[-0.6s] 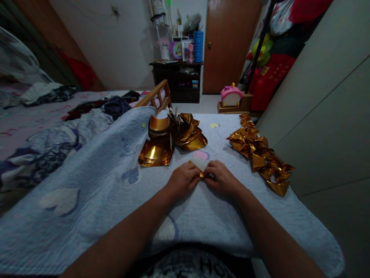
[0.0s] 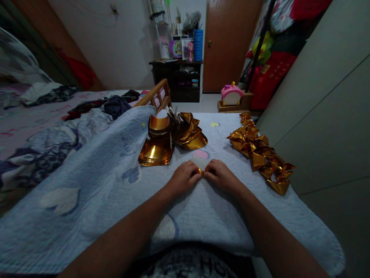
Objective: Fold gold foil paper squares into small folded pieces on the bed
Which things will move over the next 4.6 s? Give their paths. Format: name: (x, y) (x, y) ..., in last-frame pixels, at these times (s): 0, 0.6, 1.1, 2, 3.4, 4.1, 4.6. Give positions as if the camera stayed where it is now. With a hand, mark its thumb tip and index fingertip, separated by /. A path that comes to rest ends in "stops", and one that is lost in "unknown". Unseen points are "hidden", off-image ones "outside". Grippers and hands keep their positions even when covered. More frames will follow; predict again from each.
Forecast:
left hand: (201, 175)/(200, 178) (200, 173)/(198, 175) (199, 173)/(197, 176) (198, 174)/(196, 174) (198, 175)/(196, 172) (197, 174)/(195, 152) (199, 173)/(197, 149)
right hand: (204, 173)/(205, 176) (204, 172)/(206, 175) (204, 171)/(206, 174) (203, 172)/(206, 173) (205, 172)/(206, 168) (205, 175)/(206, 160) (205, 174)/(201, 158)

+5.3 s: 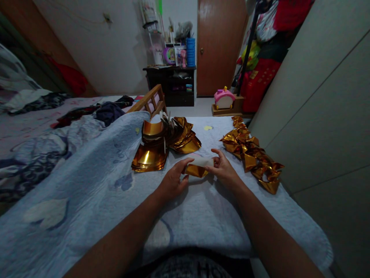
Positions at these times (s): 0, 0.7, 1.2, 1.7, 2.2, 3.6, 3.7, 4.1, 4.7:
gold foil paper piece with white backing: (198, 168) (201, 172) (201, 177) (197, 178) (196, 179) (193, 181) stops
left hand: (186, 177)/(194, 160) (200, 182)/(204, 182) (200, 187)/(204, 186) (196, 188)/(194, 190) (193, 190)/(192, 188) (191, 183)/(189, 187) stops
right hand: (204, 167)/(210, 150) (205, 168)/(205, 153) (204, 174)/(201, 176) (202, 188)/(199, 186) (198, 186)/(197, 188) (196, 183)/(197, 185) stops

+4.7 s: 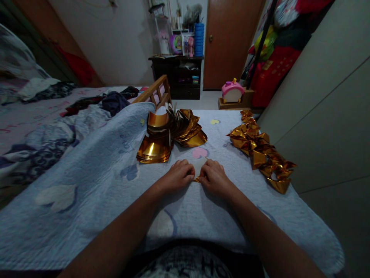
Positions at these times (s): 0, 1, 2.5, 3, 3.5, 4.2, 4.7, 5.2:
gold foil paper piece with white backing: (197, 175) (198, 175) (198, 176) (199, 176) (200, 176) (204, 171) stops
left hand: (192, 176)/(193, 178) (195, 182)/(194, 183) (195, 179)/(194, 179) (196, 179)/(194, 179) (195, 179)/(195, 179) (196, 181)/(201, 182) (200, 179)/(201, 178) (200, 181)/(200, 178)
right hand: (201, 176)/(202, 178) (200, 178)/(202, 181) (200, 176)/(200, 177) (197, 179)/(201, 176) (203, 179)/(197, 172) (216, 169)/(211, 165) (209, 168)/(211, 165) (209, 168)/(210, 163)

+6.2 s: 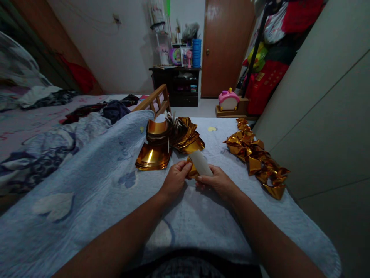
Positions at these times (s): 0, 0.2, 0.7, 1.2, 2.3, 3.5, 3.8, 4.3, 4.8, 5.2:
gold foil paper piece with white backing: (198, 166) (198, 168) (199, 164) (195, 169) (194, 173) stops
left hand: (194, 163)/(196, 166) (193, 165)/(189, 159) (200, 173)/(196, 162) (189, 173)/(192, 162) (191, 177)/(195, 172) (192, 183)/(189, 182) stops
right hand: (196, 178)/(196, 173) (195, 181)/(196, 173) (196, 175)/(197, 170) (206, 181)/(198, 166) (194, 181)/(191, 182) (195, 179)/(195, 180) stops

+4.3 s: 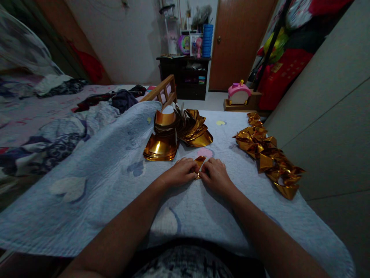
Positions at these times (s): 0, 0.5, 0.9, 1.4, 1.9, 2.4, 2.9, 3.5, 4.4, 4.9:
left hand: (197, 175)/(196, 175) (197, 176)/(196, 175) (198, 177)/(196, 175) (198, 174)/(197, 175) (197, 177)/(196, 175) (197, 177)/(197, 175) (196, 177)/(197, 177) (193, 167)/(197, 168) (203, 183)/(201, 176) (204, 187)/(202, 177)
right hand: (201, 172)/(203, 173) (201, 172)/(202, 173) (201, 173)/(202, 173) (201, 173)/(202, 173) (200, 173)/(202, 169) (208, 173)/(209, 161) (206, 165)/(200, 161) (211, 169)/(208, 170) (219, 181)/(209, 175) (216, 182)/(209, 175)

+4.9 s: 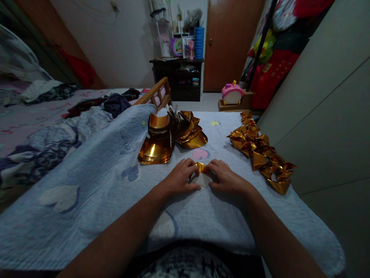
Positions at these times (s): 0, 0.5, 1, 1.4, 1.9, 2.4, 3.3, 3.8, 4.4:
left hand: (200, 188)/(198, 178) (200, 183)/(198, 178) (200, 180)/(199, 178) (203, 185)/(199, 181) (203, 178)/(201, 179) (203, 176)/(200, 178) (201, 177)/(199, 178) stops
right hand: (212, 183)/(205, 176) (205, 186)/(205, 175) (205, 183)/(205, 174) (209, 182)/(206, 178) (209, 178)/(207, 174) (206, 177)/(205, 176) stops

